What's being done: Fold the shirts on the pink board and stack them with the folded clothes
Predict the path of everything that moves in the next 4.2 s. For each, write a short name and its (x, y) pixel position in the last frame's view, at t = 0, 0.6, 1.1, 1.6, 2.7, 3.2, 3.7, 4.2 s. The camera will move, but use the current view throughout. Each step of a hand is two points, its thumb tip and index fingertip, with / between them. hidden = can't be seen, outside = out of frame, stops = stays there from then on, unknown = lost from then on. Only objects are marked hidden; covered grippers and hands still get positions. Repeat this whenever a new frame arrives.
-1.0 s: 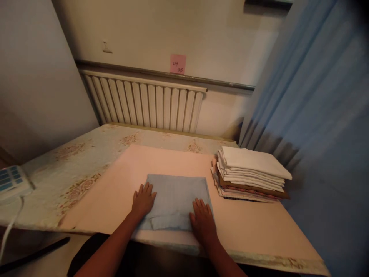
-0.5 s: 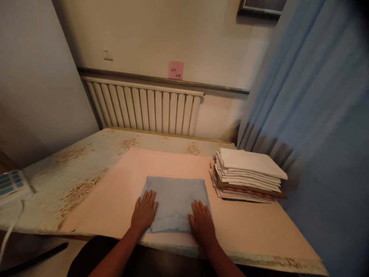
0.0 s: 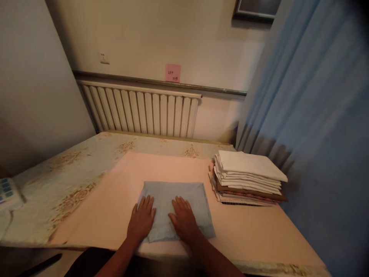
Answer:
light blue folded shirt: (173, 209) (173, 209) (174, 210) (172, 209) (249, 151) (244, 159) (244, 159) (241, 157)
left hand: (154, 209)/(153, 198) (154, 209)/(153, 198) (146, 202)/(141, 198) (146, 200)/(147, 207) (226, 143)/(225, 138) (224, 154)/(223, 152) (223, 156)/(223, 157) (219, 157)/(216, 160)
right hand: (170, 214)/(172, 201) (196, 207)/(195, 199) (207, 209)/(206, 204) (198, 202)/(198, 205) (276, 144)/(273, 142) (272, 159)/(269, 158) (274, 161)/(272, 157) (255, 141)/(254, 139)

